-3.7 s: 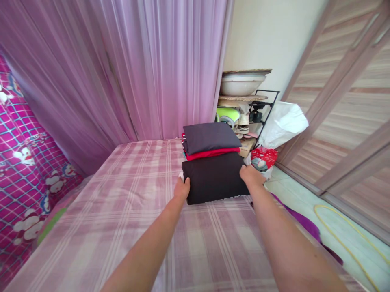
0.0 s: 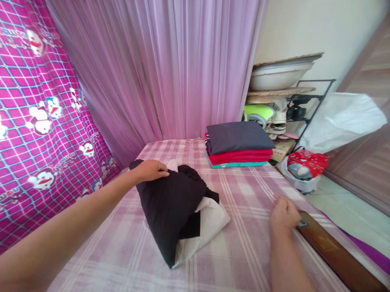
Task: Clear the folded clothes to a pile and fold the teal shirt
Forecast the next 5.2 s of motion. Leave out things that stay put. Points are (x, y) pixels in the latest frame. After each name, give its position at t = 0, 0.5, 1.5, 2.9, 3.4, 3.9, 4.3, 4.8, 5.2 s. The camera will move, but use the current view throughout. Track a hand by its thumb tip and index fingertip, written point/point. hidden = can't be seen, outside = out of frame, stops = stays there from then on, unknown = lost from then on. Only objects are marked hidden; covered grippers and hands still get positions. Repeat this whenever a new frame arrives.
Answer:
black and white shirt: (177, 209) (170, 130) (160, 159) hidden (160, 147) stops
dark gray shirt: (239, 136) (239, 136) (239, 136) (239, 136) (239, 136) (238, 136) (213, 153) (172, 172) (169, 167)
left hand: (169, 176)/(166, 179) (125, 83)/(128, 92) (160, 157)/(150, 162) unknown
right hand: (280, 200)/(274, 194) (273, 197)/(269, 195) (265, 197)/(262, 195) (260, 196)/(257, 196) (260, 195)/(257, 196) (260, 194)/(256, 195) (268, 194)/(262, 193) (266, 195)/(261, 194) (265, 195)/(261, 195)

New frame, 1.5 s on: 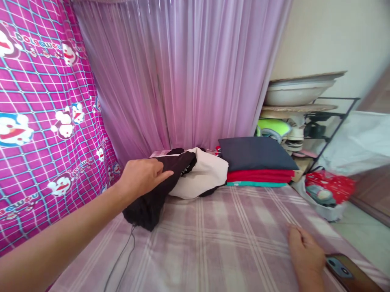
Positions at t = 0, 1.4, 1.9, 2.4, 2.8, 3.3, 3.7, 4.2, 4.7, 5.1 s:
black and white shirt: (175, 178) hidden (153, 171) stops
dark gray shirt: (256, 153) (256, 153) (256, 153) (257, 153) (234, 172) (189, 193) (189, 190) (192, 207) (182, 161) (186, 192)
right hand: (292, 229)/(286, 226) (285, 227)/(280, 226) (284, 226)/(279, 225) (285, 224)/(279, 224) (296, 227)/(287, 223) (293, 228)/(285, 224) (292, 227)/(284, 224) (290, 227)/(283, 224) stops

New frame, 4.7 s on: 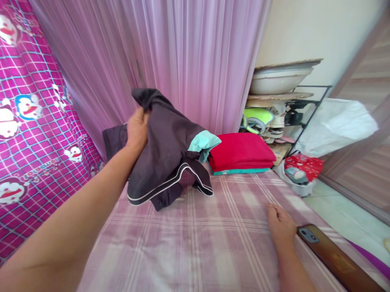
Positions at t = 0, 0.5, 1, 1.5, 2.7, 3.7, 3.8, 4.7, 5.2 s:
dark gray shirt: (168, 154) (172, 186) (178, 197) hidden (176, 172) stops
red shirt with black and white trim: (242, 149) (242, 149) (242, 149) (242, 149) (242, 147) (177, 199) (177, 132) (165, 132) (165, 132)
left hand: (151, 120)/(154, 123) (169, 165)/(162, 144) (176, 178)/(183, 169) unknown

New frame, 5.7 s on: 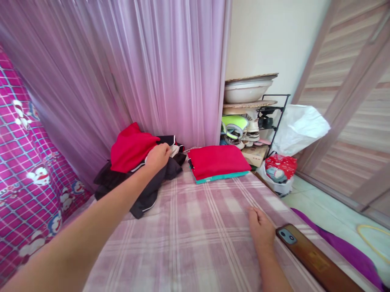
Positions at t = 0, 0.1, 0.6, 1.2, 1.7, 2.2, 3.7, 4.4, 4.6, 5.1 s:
red shirt with striped cuffs: (218, 161) (218, 161) (220, 160) (112, 242) (149, 180) (137, 164) (144, 181) stops
red shirt with black sleeves: hidden hidden hidden (218, 162) (218, 162) (218, 162) (211, 198) (176, 192) (141, 129) (142, 148)
left hand: (171, 150)/(171, 152) (176, 158)/(175, 159) (201, 170)/(200, 170) (155, 162)/(152, 162) (125, 113)/(119, 115) (113, 148)/(108, 145) (194, 218)/(192, 205) (166, 137)/(162, 142) (112, 84)/(111, 97) (133, 148)/(130, 141)
right hand: (252, 210)/(246, 210) (252, 210)/(246, 210) (252, 209)/(246, 210) (256, 211)/(251, 208) (254, 212)/(250, 210) (251, 211)/(248, 211) (252, 209)/(247, 208) (261, 209)/(256, 208) (258, 208)/(254, 210) (255, 209)/(250, 209)

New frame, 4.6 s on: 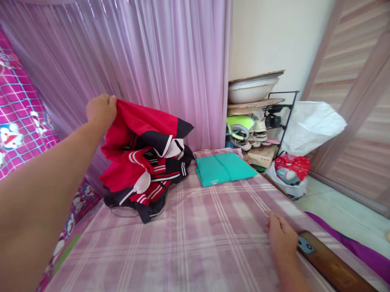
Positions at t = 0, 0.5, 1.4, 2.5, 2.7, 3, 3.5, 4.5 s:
red shirt with black sleeves: (146, 134) (148, 152) (142, 155) stops
teal shirt: (224, 169) (224, 169) (226, 168) (216, 214) (216, 214) (215, 213) (214, 213) (209, 210)
left hand: (119, 92)/(118, 104) (140, 153)/(136, 146) (207, 178)/(205, 178) (192, 211)/(193, 204) (196, 206)/(195, 203) (193, 200)/(192, 189) (188, 189)/(188, 192) (191, 210)/(183, 203)

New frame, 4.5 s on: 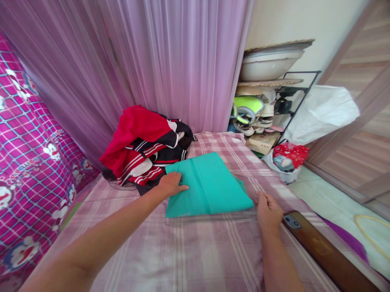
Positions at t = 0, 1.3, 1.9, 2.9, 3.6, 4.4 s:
teal shirt: (206, 188) (147, 131) (158, 145) (157, 147) (189, 147) (190, 190)
left hand: (188, 187)/(181, 181) (95, 108)/(89, 114) (140, 137)/(143, 133) (117, 205)/(121, 199) (113, 205)/(117, 201) (172, 186)/(171, 174)

